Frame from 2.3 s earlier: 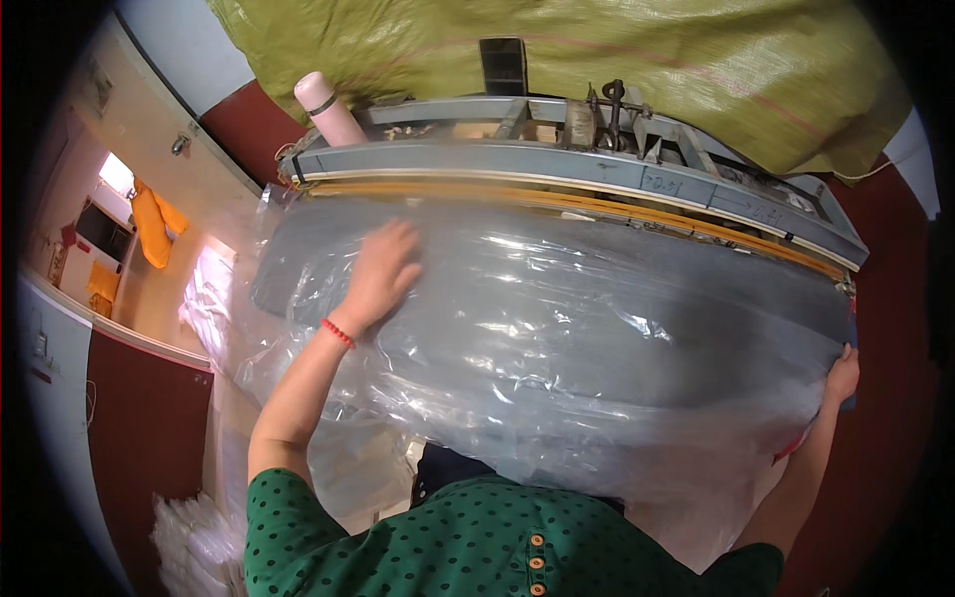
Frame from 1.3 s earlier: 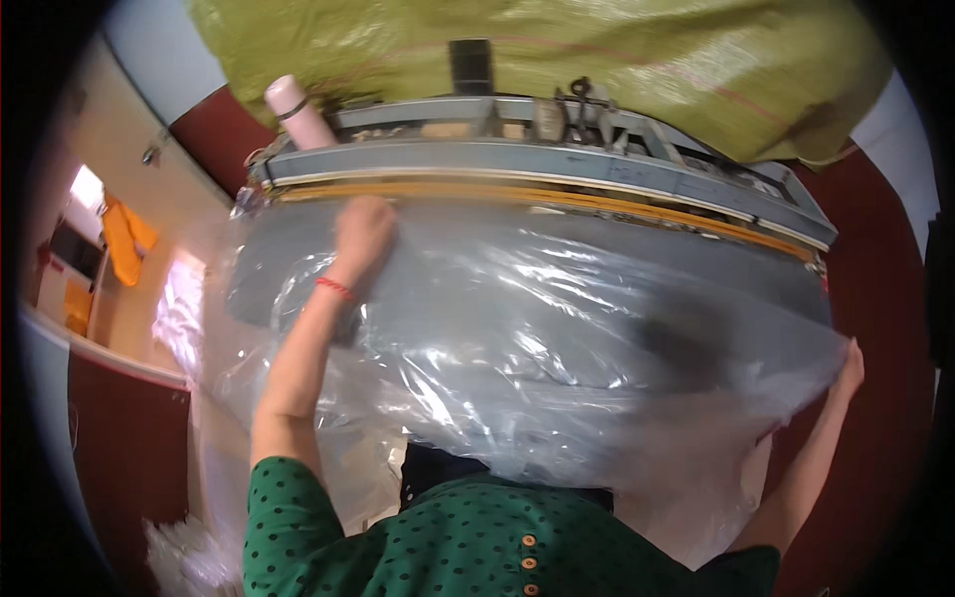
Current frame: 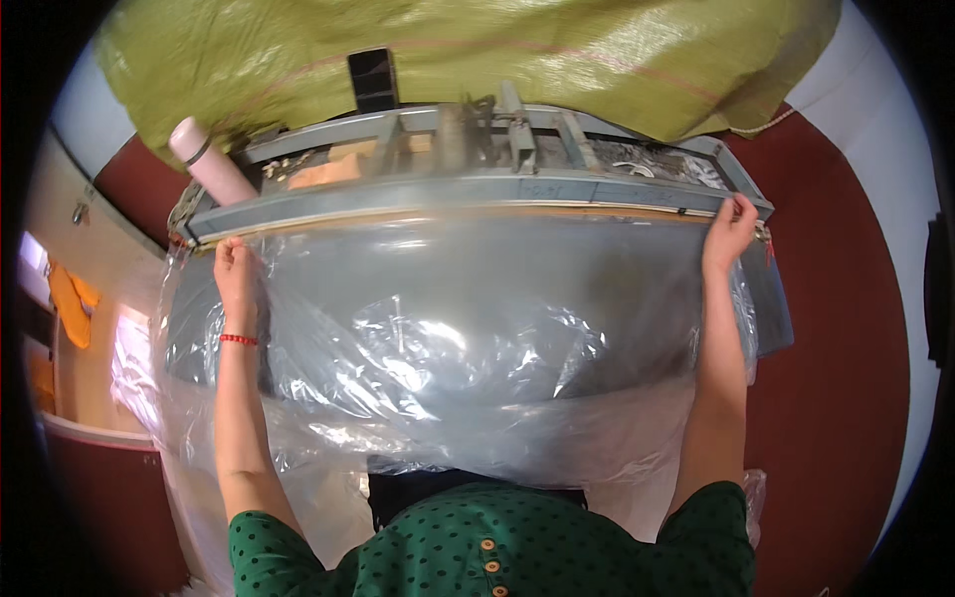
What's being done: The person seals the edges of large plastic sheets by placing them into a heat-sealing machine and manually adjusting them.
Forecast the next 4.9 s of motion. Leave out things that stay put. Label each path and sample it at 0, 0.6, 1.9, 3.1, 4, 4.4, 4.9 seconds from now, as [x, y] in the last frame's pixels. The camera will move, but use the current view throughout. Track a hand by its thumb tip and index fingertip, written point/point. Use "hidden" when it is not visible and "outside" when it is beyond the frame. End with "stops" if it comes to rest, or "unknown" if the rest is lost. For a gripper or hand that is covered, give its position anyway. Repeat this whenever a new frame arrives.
large clear plastic sheet: [463, 343] [412, 376] [456, 374] [494, 366] [494, 353] [491, 338] [486, 349]
left hand: [240, 241]/[240, 242] [218, 372]/[212, 357] [310, 383]/[304, 323] [333, 245]/[324, 247] [253, 236]/[259, 244] [252, 229]/[250, 238] [244, 248]/[233, 243]
right hand: [730, 198]/[738, 196] [638, 241]/[644, 247] [755, 301]/[759, 312] [778, 321]/[776, 328] [727, 230]/[728, 236] [724, 219]/[726, 225] [727, 223]/[723, 227]

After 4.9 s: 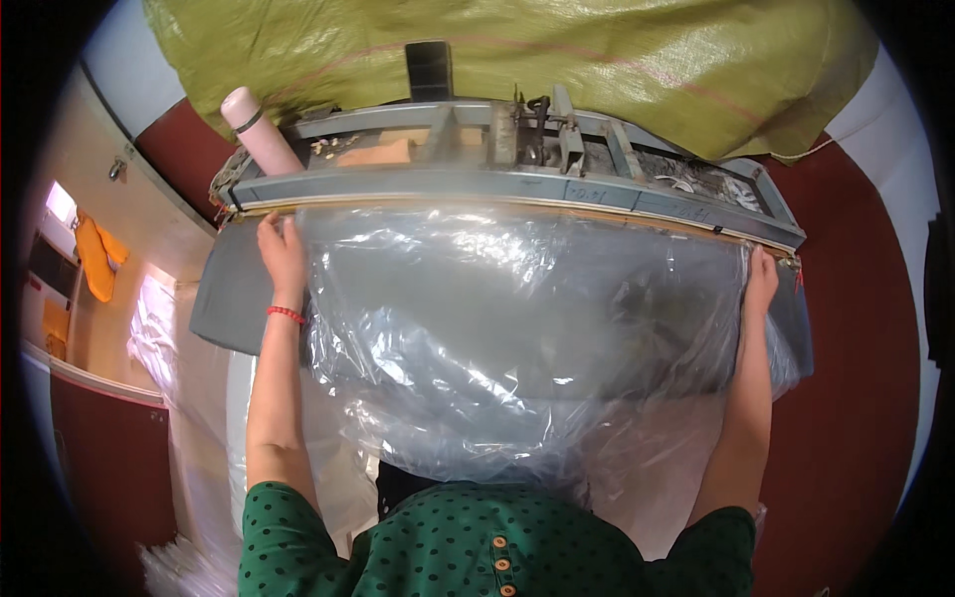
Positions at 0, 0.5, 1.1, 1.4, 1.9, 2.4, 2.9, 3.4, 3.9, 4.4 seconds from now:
large clear plastic sheet: [515, 343] [472, 396] [469, 412] [539, 431] [466, 428] [440, 384] [436, 343] [523, 373] [555, 386] [534, 397]
left hand: [286, 221]/[275, 215] [361, 279]/[375, 274] [439, 421]/[440, 382] [427, 427]/[434, 420] [166, 325]/[172, 318] [168, 341]/[167, 328] [235, 277]/[217, 261] [250, 288]/[266, 288] [504, 449]/[494, 447] [286, 413]/[302, 395]
right hand: [759, 248]/[754, 251] [784, 336]/[784, 333] [524, 258]/[504, 274] [760, 249]/[740, 235] [812, 290]/[809, 287] [811, 298]/[806, 297] [799, 322]/[800, 331] [795, 320]/[798, 329] [791, 315]/[792, 325] [789, 315]/[792, 322]

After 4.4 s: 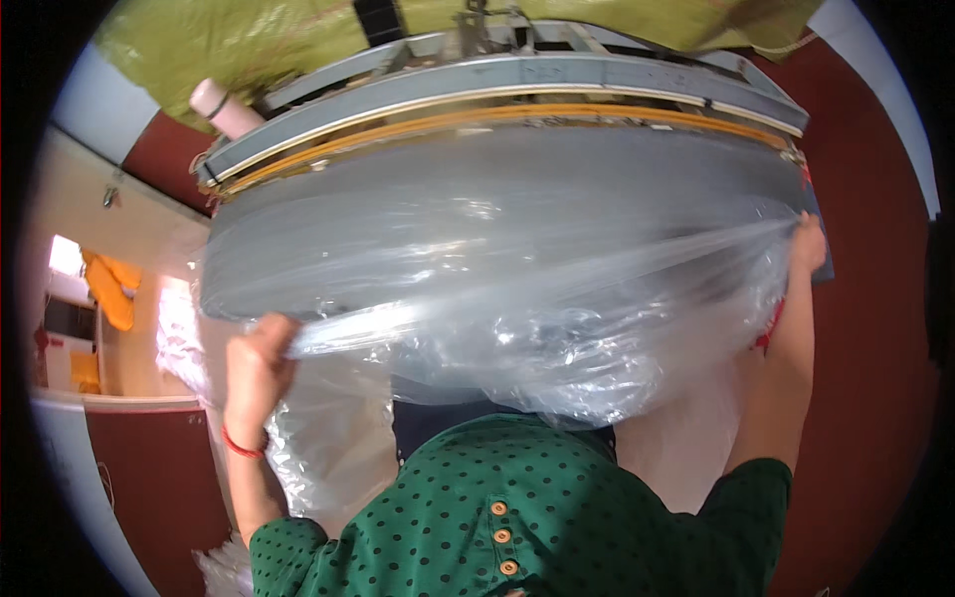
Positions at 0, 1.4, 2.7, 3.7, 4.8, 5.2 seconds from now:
large clear plastic sheet: [530, 306] [503, 296] [517, 243] [505, 281] [522, 286] [526, 279]
left hand: [278, 358]/[289, 335] [342, 215]/[341, 206] [267, 180]/[266, 183] [352, 323]/[331, 265] [279, 266]/[276, 245] [327, 215]/[315, 201]
right hand: [805, 212]/[809, 221] [853, 252]/[852, 247] [775, 149]/[776, 150] [745, 185]/[750, 192] [797, 219]/[802, 230] [801, 231]/[804, 242]

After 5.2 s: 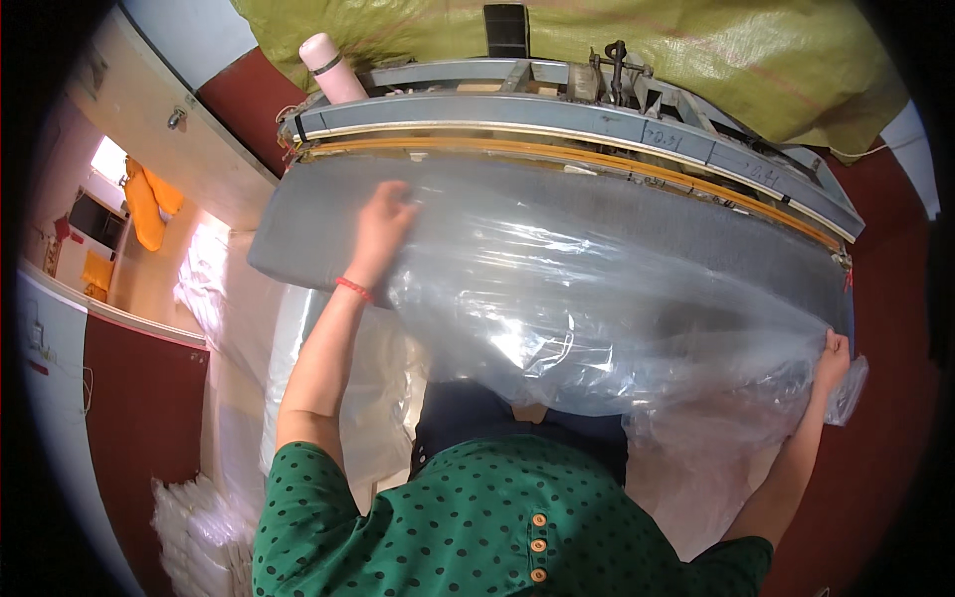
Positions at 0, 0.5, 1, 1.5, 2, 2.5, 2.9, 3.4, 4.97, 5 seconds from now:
large clear plastic sheet: [589, 321] [588, 334] [599, 330] [602, 279] [605, 268] [612, 285] [674, 362] [694, 406] [701, 480] [701, 480]
left hand: [414, 207]/[405, 190] [435, 220]/[433, 212] [440, 191]/[440, 187] [368, 147]/[372, 157] [353, 154]/[355, 157] [297, 200]/[297, 197] [524, 359]/[531, 348] [593, 396]/[610, 388] [374, 400]/[376, 400] [391, 402]/[393, 402]
right hand: [832, 330]/[833, 341] [832, 388]/[829, 398] [853, 364]/[847, 370] [809, 234]/[807, 241] [820, 240]/[819, 242] [839, 405]/[839, 398] [673, 411]/[666, 411] [671, 415]/[666, 412] [534, 387]/[529, 362] [517, 393]/[508, 366]

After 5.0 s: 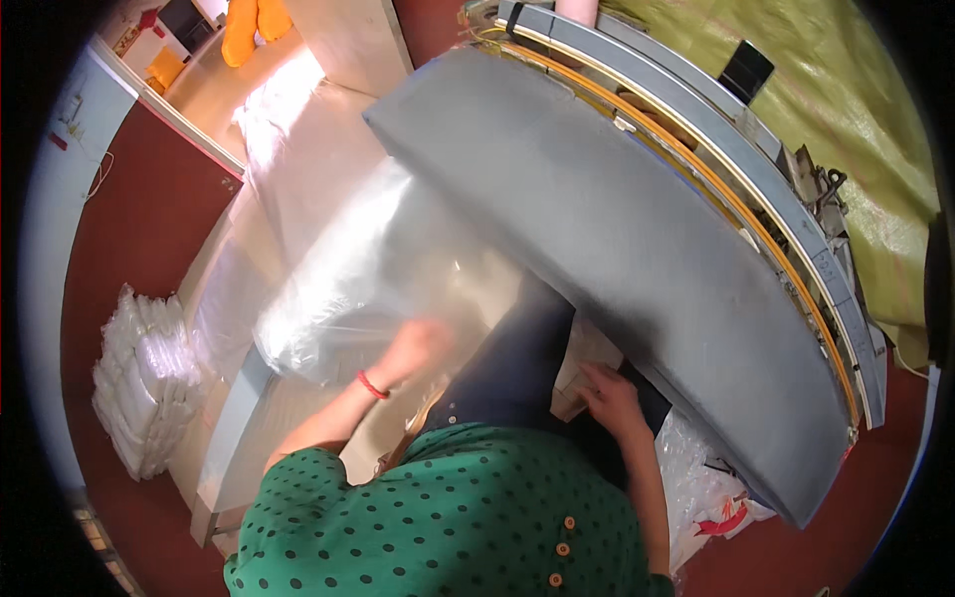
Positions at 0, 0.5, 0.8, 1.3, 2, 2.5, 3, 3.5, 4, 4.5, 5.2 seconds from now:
large clear plastic sheet: [358, 291] [454, 312] [535, 369] [609, 394] [674, 329] [701, 349] [691, 329] [602, 285] [514, 287] [493, 295] [619, 331]
left hand: [447, 339]/[448, 340] [614, 390]/[610, 357] [652, 343]/[639, 330] [524, 332]/[523, 327] [510, 93]/[491, 62] [452, 87]/[452, 68] [446, 86]/[441, 67] [395, 73]/[388, 59] [263, 373]/[255, 375] [230, 352]/[233, 350] outside/[635, 4]
right hand: [578, 393]/[583, 364] [612, 412]/[617, 405] [644, 445]/[650, 439] unknown

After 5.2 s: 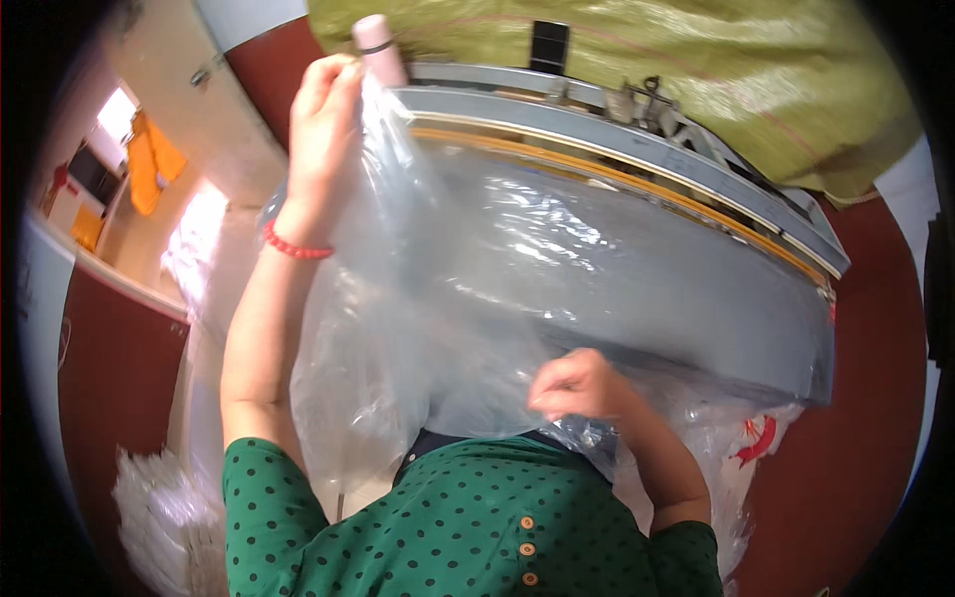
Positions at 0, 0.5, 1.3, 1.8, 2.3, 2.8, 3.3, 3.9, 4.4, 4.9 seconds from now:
large clear plastic sheet: [448, 306] [666, 343] [695, 334] [673, 335] [663, 329] [611, 318] [490, 284] [509, 305] [537, 321] [585, 293]
left hand: [355, 68]/[364, 70] [665, 202]/[668, 209] [601, 226]/[608, 229] [608, 259]/[611, 258] [604, 258]/[608, 256] [459, 348]/[486, 349] [267, 146]/[265, 139] [422, 196]/[416, 183] [441, 182]/[435, 177] [378, 138]/[380, 143]
right hand: [535, 406]/[532, 403] [788, 404]/[790, 399] [829, 347]/[821, 343] [807, 336]/[807, 347] [806, 307]/[812, 316] [809, 311]/[810, 315] [816, 316]/[818, 320] [832, 338]/[832, 342] [846, 382]/[843, 379] [816, 291]/[812, 294]

